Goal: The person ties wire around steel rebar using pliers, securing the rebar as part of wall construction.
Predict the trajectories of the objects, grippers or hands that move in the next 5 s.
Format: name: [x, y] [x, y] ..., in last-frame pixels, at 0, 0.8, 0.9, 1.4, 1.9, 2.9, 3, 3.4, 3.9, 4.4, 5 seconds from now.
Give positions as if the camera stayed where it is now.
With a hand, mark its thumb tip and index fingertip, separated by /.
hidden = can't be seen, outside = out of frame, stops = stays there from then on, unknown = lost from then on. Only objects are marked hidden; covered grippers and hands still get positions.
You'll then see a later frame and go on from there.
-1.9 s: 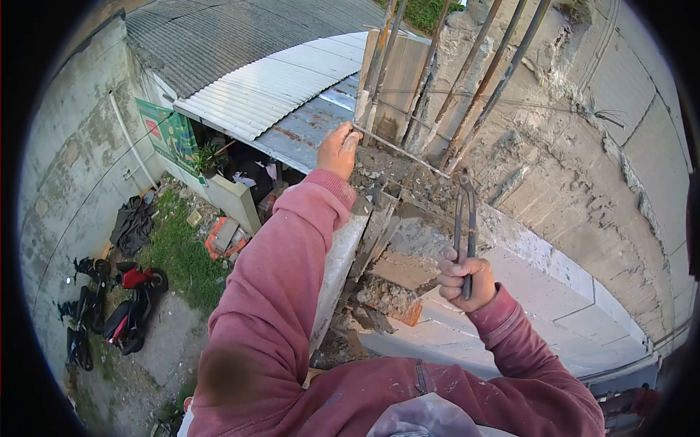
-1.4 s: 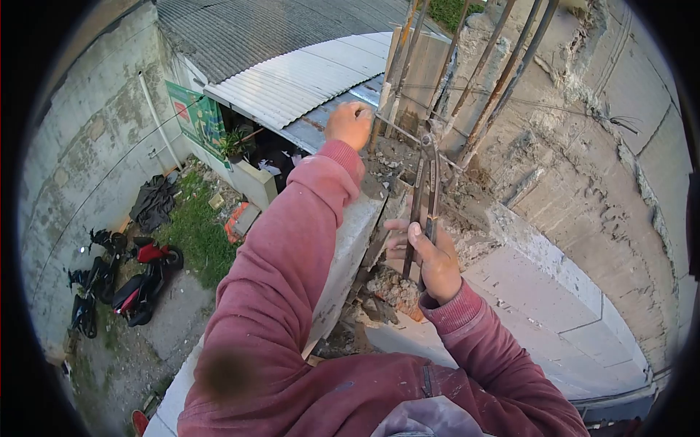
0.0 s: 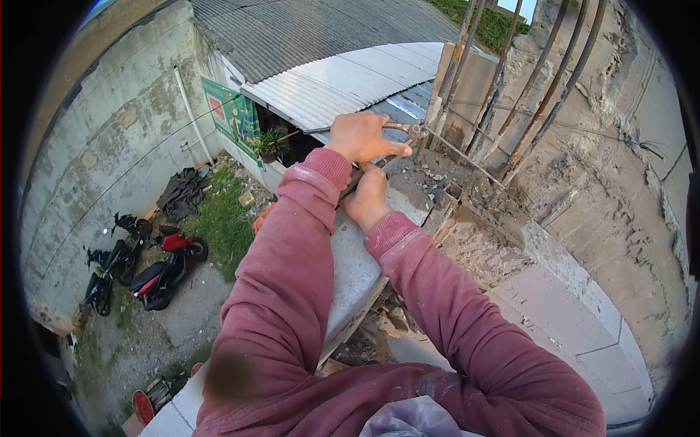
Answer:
steel pincer pliers: [385, 142] [397, 131] [401, 130] [428, 188] [451, 187] [546, 358] [542, 356] [520, 358] [514, 360] [519, 364] [510, 361]
left hand: [399, 150]/[380, 125] [378, 153]/[379, 137] [380, 151]/[381, 137] [428, 186]/[407, 177] [447, 163]/[446, 164] [442, 121]/[433, 118] [442, 111]/[431, 108] [426, 108]/[423, 112] [431, 150]/[426, 151] [429, 165]/[427, 167] [439, 181]/[438, 182]
right hand: [362, 157]/[349, 153] [344, 138]/[329, 130] [349, 131]/[333, 122] [432, 188]/[426, 197] [471, 195]/[436, 185] [519, 382]/[514, 367] [515, 381]/[511, 366] [498, 390]/[499, 372] [496, 394]/[497, 375] [499, 397]/[499, 382] [498, 393]/[500, 375]

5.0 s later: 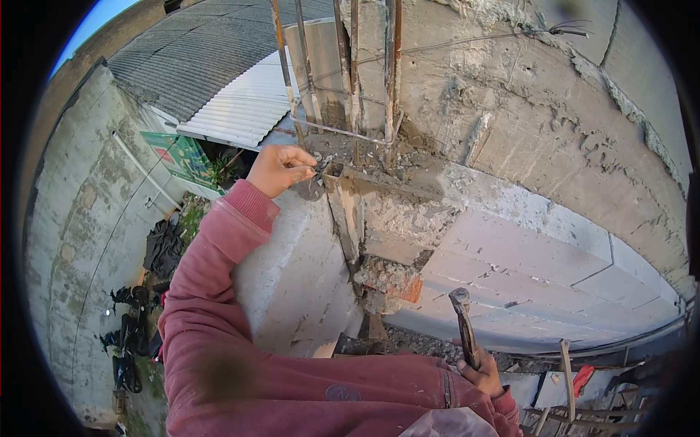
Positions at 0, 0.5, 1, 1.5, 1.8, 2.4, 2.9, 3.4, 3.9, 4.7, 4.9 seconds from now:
steel pincer pliers: [466, 326] [426, 240] [330, 131] [310, 55] [304, 80] [317, 114] [321, 118] [427, 133] [454, 213] [443, 154] [542, 66]
bent steel rebar stirrup: [341, 132] [341, 132] [341, 132] [341, 132] [341, 132] [341, 132] [338, 125] [357, 129] [346, 119] [343, 114] [340, 114]
left hand: [308, 168]/[312, 168] [308, 123]/[293, 104] [266, 127]/[258, 116] [269, 126]/[257, 116] [273, 126]/[260, 115] [297, 123]/[288, 106] [312, 133]/[290, 109] [313, 125]/[297, 104] [321, 123]/[287, 94] [313, 126]/[296, 105] [296, 112]/[291, 95]
right hand: [459, 364]/[460, 342] [437, 286]/[438, 267] [349, 157]/[358, 155] [319, 93]/[328, 89] [320, 108]/[329, 101] [323, 140]/[335, 121] [334, 133]/[345, 113] [403, 188]/[413, 167] [457, 249]/[461, 239] [457, 171]/[453, 171] [532, 108]/[519, 99]

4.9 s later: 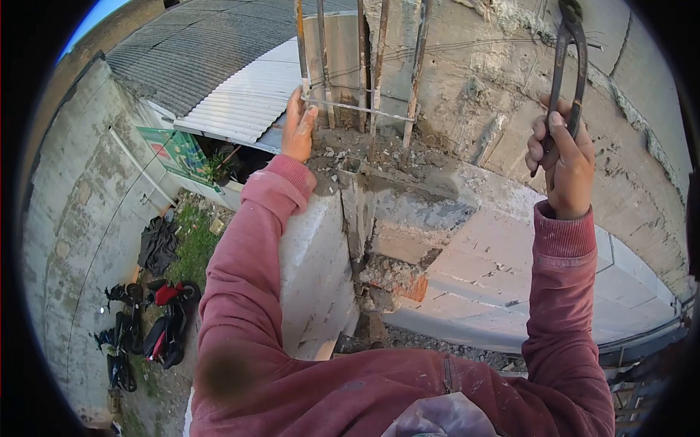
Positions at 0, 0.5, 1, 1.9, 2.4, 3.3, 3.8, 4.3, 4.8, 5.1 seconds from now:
steel pincer pliers: [567, 76] [506, 279] [500, 292] [457, 167] [454, 159] [409, 195] [375, 140] [485, 248] [506, 327] [503, 334]
bent steel rebar stirrup: [359, 108] [364, 123] [364, 123] [364, 114] [366, 108] [363, 125] [354, 131] [363, 132] stops
left hand: [313, 105]/[306, 87] [321, 106]/[326, 97] [330, 119]/[323, 91] [318, 84]/[317, 81] [320, 87]/[315, 81] [320, 109]/[321, 84] [327, 112]/[318, 94] [320, 106]/[320, 100] [365, 11]/outside outside
right hand: [556, 115]/[544, 105] [498, 313]/[496, 307] [493, 329]/[491, 321] [491, 179]/[492, 165] [490, 179]/[489, 166] [424, 222]/[416, 226] [397, 152]/[402, 173] [482, 281]/[478, 286] [496, 356]/[497, 359] [495, 363]/[498, 365]

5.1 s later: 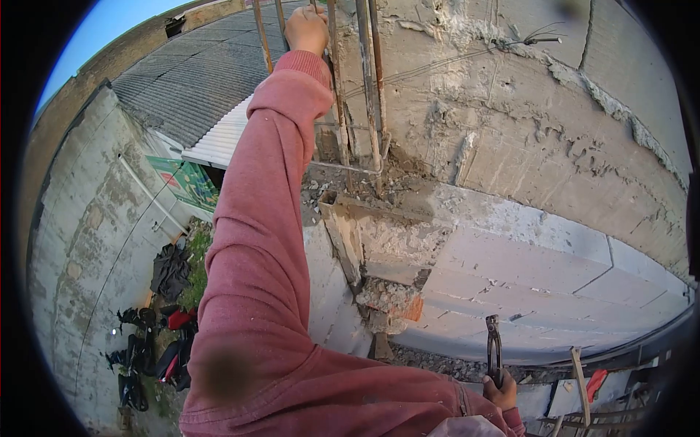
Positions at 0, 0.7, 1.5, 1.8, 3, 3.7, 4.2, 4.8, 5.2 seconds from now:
steel pincer pliers: [494, 350] [487, 347] [452, 133] [418, 141] [473, 194] stops
bent steel rebar stirrup: [345, 167] [345, 167] [353, 169] [350, 170] [366, 175] [385, 164] [379, 163] [319, 188] [292, 121]
left hand: [314, 6]/[318, 11] [308, 16]/[313, 20] [332, 150]/[327, 121] [331, 151]/[329, 122] [387, 182]/[365, 172] [389, 186]/[370, 173] [394, 176]/[356, 175] [358, 210]/[330, 210] [308, 112]/[298, 122]
right hand: [486, 379]/[490, 380] [481, 379]/[488, 380] [465, 177]/[458, 175] [439, 175]/[449, 181] [494, 206]/[504, 199] stops

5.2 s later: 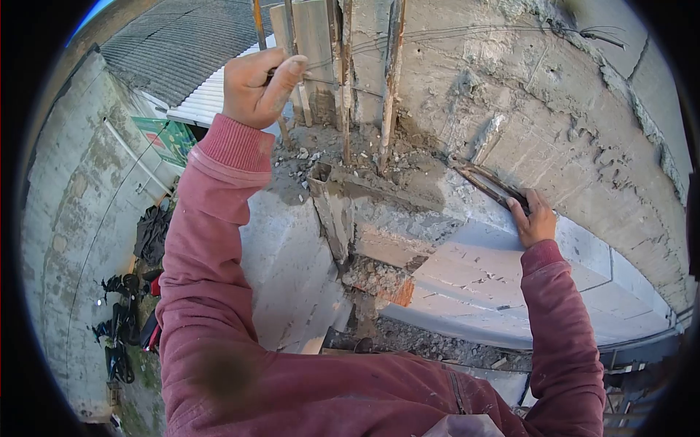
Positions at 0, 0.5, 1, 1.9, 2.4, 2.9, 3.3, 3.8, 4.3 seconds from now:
bent steel rebar stirrup: [279, 72] outside outside outside outside outside outside outside outside
left hand: [304, 61]/[289, 76] outside/[260, 3] outside outside outside outside outside outside outside

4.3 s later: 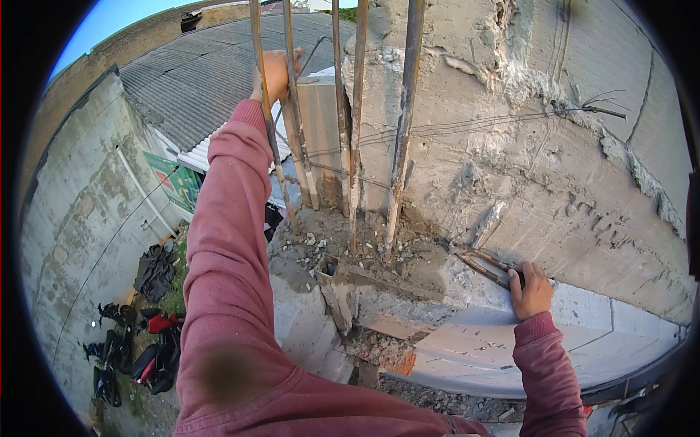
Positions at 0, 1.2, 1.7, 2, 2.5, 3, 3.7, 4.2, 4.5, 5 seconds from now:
steel pincer pliers: [485, 264] hidden hidden hidden [487, 271] [438, 266] [431, 253] [431, 241] stops

